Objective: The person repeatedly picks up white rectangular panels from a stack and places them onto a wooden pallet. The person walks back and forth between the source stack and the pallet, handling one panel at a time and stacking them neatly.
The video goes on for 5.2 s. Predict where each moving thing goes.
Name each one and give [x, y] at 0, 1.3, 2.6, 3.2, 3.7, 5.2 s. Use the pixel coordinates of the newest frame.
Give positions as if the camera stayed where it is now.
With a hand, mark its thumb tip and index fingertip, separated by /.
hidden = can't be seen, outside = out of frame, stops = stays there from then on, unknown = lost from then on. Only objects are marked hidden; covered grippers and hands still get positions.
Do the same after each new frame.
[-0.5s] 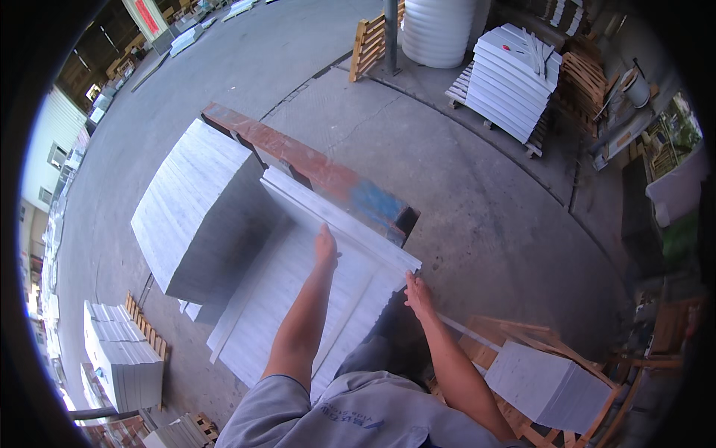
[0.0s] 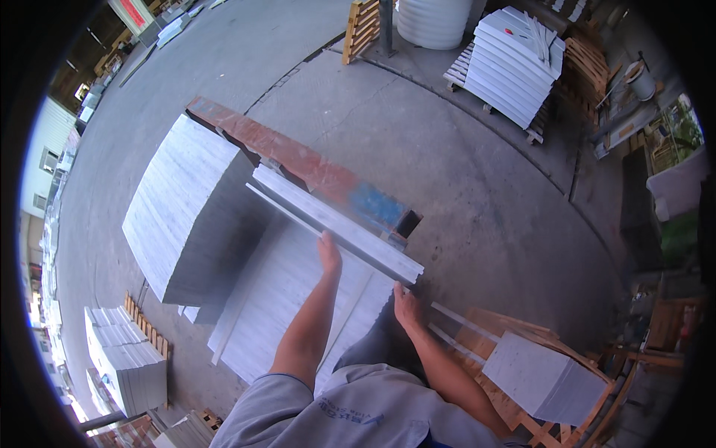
white rectangular stone panel: [329, 236] [365, 336] [463, 396] [495, 378] [504, 368] [523, 371]
left hand: [326, 232]/[329, 236] [342, 331]/[342, 322] [469, 360]/[461, 360] [494, 360]/[492, 358] [504, 358]/[506, 353] [472, 338]/[468, 336]
right hand: [398, 284]/[404, 296] [445, 357]/[425, 359] [479, 439]/[475, 431] [502, 398]/[499, 395] [507, 392]/[506, 389] [491, 382]/[494, 379]

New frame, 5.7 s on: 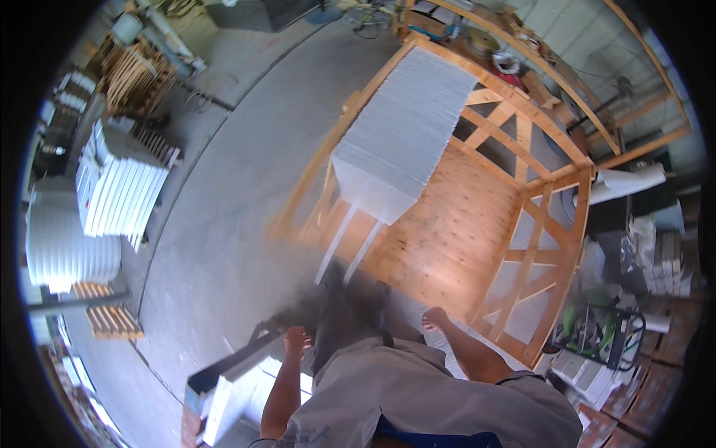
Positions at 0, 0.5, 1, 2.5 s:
left hand: [299, 328]/[302, 328] [295, 370]/[299, 367] [232, 413]/[242, 408] [231, 407]/[234, 399]
right hand: [423, 315]/[421, 318] [374, 291]/[375, 294] [254, 364]/[263, 361] [235, 380]/[254, 372]

